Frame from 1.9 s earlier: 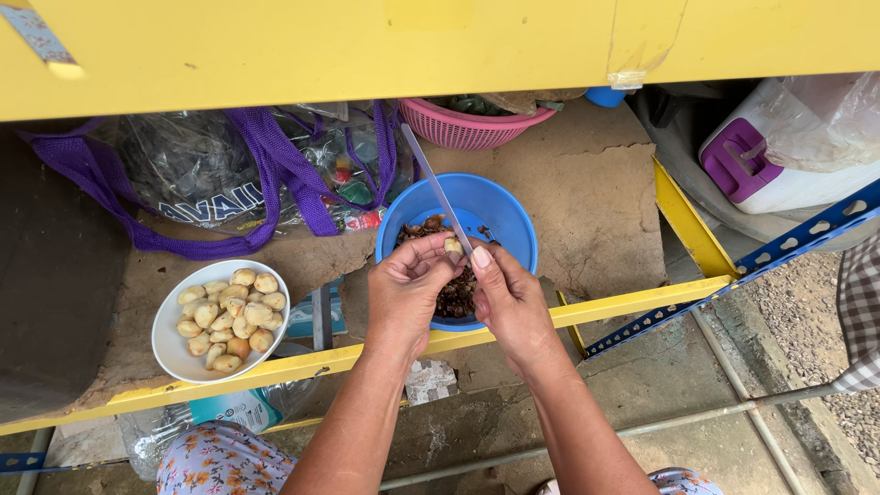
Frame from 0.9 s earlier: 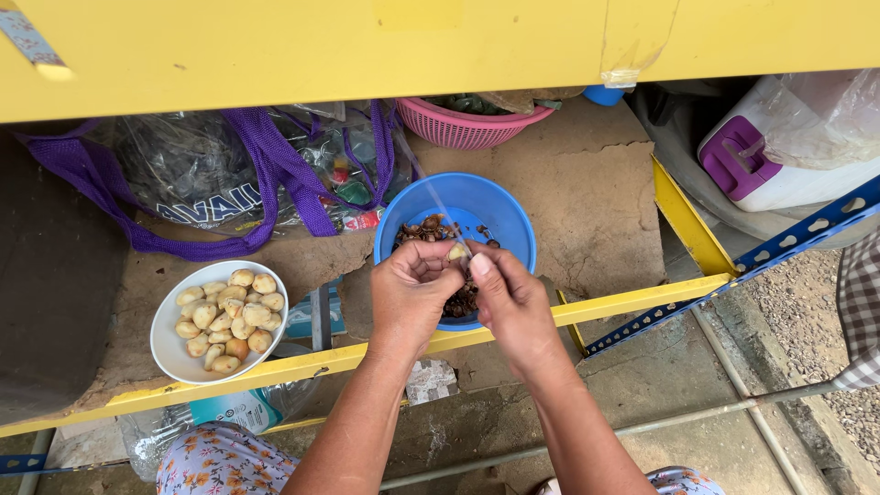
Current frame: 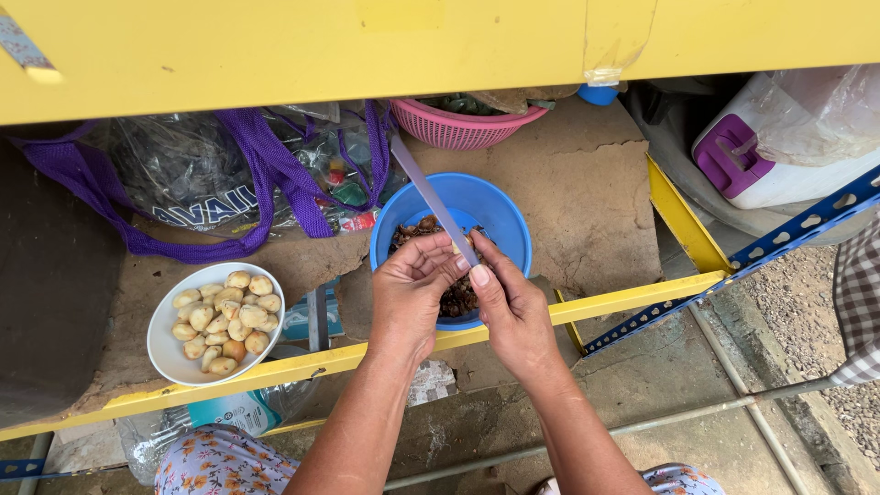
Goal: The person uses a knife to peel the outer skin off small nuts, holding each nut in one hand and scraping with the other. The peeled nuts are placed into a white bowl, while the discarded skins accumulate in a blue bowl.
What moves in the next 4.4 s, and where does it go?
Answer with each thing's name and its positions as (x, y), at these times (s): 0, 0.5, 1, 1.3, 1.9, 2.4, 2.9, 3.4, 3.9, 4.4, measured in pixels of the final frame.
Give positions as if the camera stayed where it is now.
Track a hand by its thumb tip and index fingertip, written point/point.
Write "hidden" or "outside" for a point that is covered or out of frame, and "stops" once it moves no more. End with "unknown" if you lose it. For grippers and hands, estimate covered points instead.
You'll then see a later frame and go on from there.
purple knife: (451, 228) (496, 226) (469, 225) (476, 225) (456, 226) (444, 229) (483, 228) (444, 228) (469, 224) (464, 221)
left hand: (465, 260)/(456, 237) (460, 256)/(458, 235) (462, 255)/(457, 237) (466, 260)/(457, 242) (459, 254)/(449, 230) (465, 264)/(452, 245) (455, 261)/(448, 239) (454, 261)/(443, 236) (456, 263)/(446, 241) (443, 257)/(438, 237)
right hand: (475, 272)/(476, 237) (514, 247)/(499, 284) (489, 257)/(469, 256) (500, 249)/(473, 269) (481, 265)/(473, 236) (467, 271)/(474, 235) (504, 235)/(479, 265) (468, 261)/(459, 236) (490, 242)/(472, 273) (488, 248)/(468, 274)

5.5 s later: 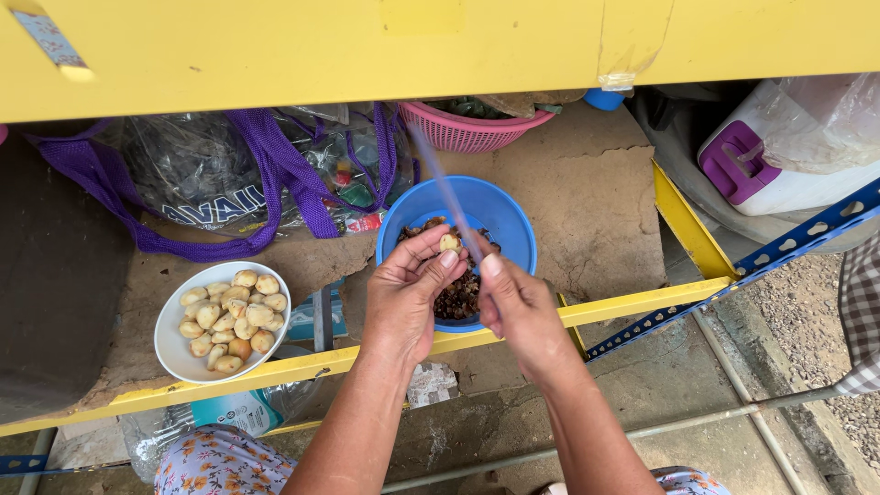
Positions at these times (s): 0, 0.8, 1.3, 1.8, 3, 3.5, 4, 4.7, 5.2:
purple knife: (461, 224) (447, 230) (484, 230) (455, 223) (442, 231) (460, 226) (490, 218) (438, 244) (470, 226)
right hand: (490, 263)/(471, 247) (475, 270)/(468, 240) (506, 248)/(475, 278) (479, 264)/(472, 237) (469, 272)/(465, 240) (485, 259)/(467, 245) (505, 243)/(490, 270) (457, 278)/(466, 236) (493, 261)/(486, 239)

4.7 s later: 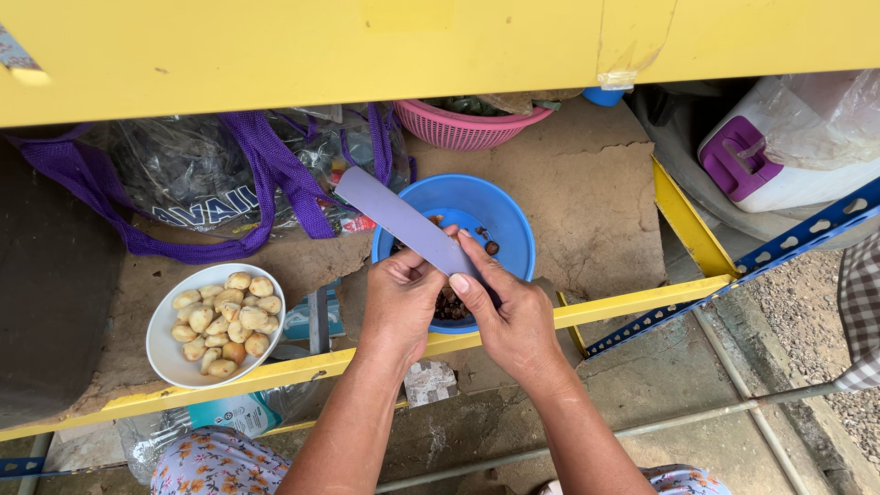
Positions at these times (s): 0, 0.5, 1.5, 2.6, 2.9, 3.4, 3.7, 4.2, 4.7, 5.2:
purple knife: (435, 245) (467, 227) (471, 226) (447, 241) (476, 225) (446, 244) (449, 241) (487, 224) (459, 232) (446, 237)
right hand: (454, 279)/(463, 237) (490, 261)/(483, 239) (496, 266)/(481, 251) (470, 280)/(473, 242) (496, 261)/(480, 241) (472, 285)/(472, 245) (474, 280)/(470, 245) (505, 261)/(490, 241) (490, 275)/(486, 237) (474, 275)/(471, 238)

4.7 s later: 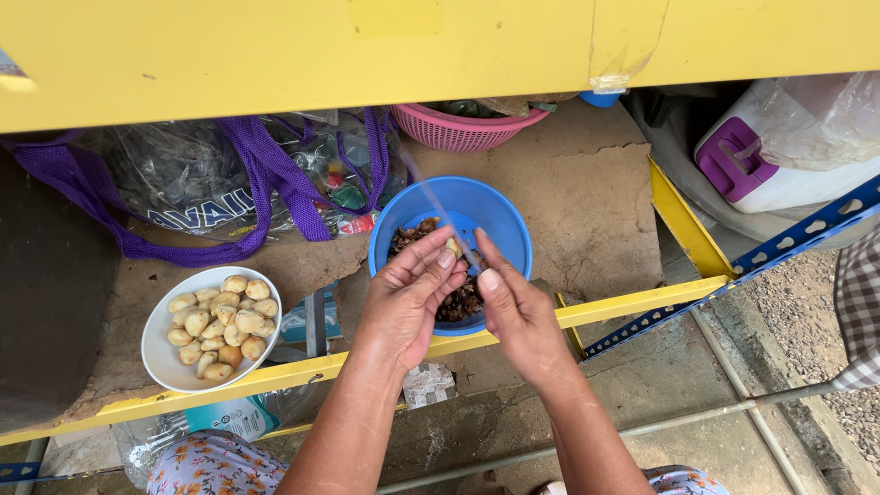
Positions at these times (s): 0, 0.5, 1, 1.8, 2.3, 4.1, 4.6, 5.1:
purple knife: (455, 235) (442, 240) (446, 243) (441, 249) (466, 232) (465, 221) (487, 232) (522, 229)
left hand: (449, 259)/(450, 231) (451, 261)/(454, 243) (448, 258)/(447, 241) (437, 265)/(442, 239) (440, 271)/(447, 245) (423, 420)/(429, 386) (505, 380)/(521, 355) (445, 254)/(463, 235)
right hand: (486, 278)/(482, 240) (470, 279)/(467, 241) (477, 283)/(470, 246) (473, 289)/(468, 249) (493, 267)/(473, 249) (481, 259)/(470, 262) (501, 269)/(510, 233) (501, 260)/(522, 237)

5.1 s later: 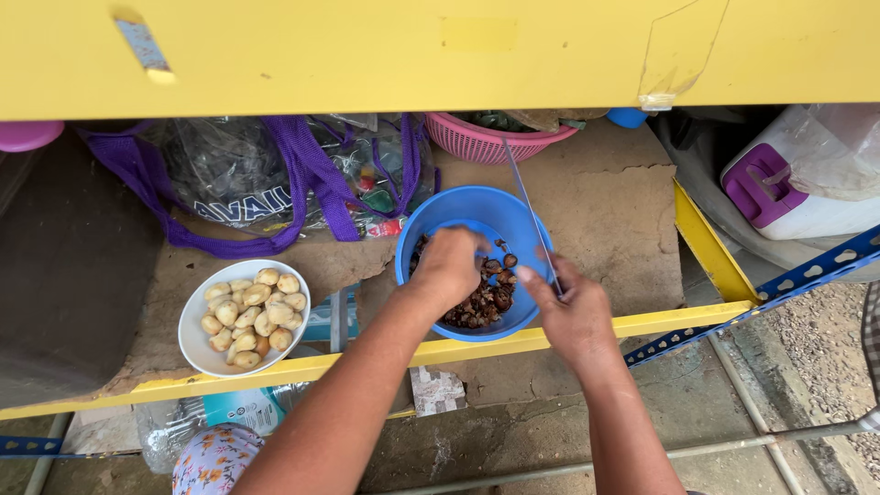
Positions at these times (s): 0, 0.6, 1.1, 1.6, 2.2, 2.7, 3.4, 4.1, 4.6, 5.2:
purple knife: (542, 243) (556, 249) (632, 233) (610, 261) (597, 265) (595, 267) (583, 267) (577, 271) (583, 274) (576, 272)
blue bowl of nut skins: (474, 263) (474, 259) (510, 233) (490, 259) (486, 260) (487, 260) (480, 261) stops
left hand: (465, 264)/(482, 246) (403, 241)/(405, 206) (445, 202)/(461, 173) (469, 301)/(496, 253) (516, 226)/(518, 208) (455, 295)/(449, 254) (453, 315)/(449, 250) (514, 257)/(506, 254) (445, 231)/(429, 217) (452, 296)/(441, 231)
right hand: (521, 272)/(541, 251) (535, 277)/(546, 268) (587, 269)/(589, 275) (570, 292)/(572, 306) (560, 295)/(558, 303) (559, 296)/(557, 298) (552, 296)/(551, 302) (544, 300)/(543, 302) stops

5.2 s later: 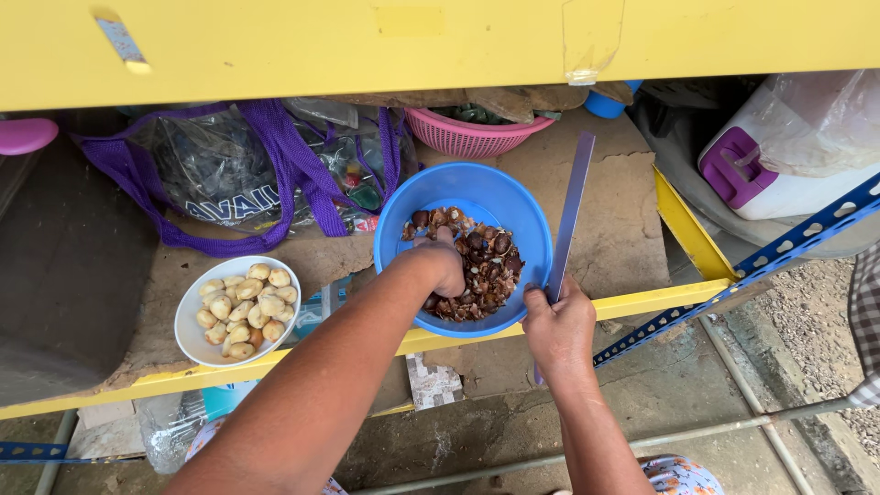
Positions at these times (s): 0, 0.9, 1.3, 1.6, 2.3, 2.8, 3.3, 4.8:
purple knife: (561, 258) (562, 267) (561, 274) (560, 282) (553, 276) (552, 273) (550, 277) (562, 280)
left hand: (444, 288)/(433, 226) (482, 284)/(458, 245) (489, 242)/(494, 220) (475, 219)/(474, 207) (437, 231)/(457, 208) (435, 230)/(453, 215) (421, 213)/(444, 208) (453, 288)/(449, 269)

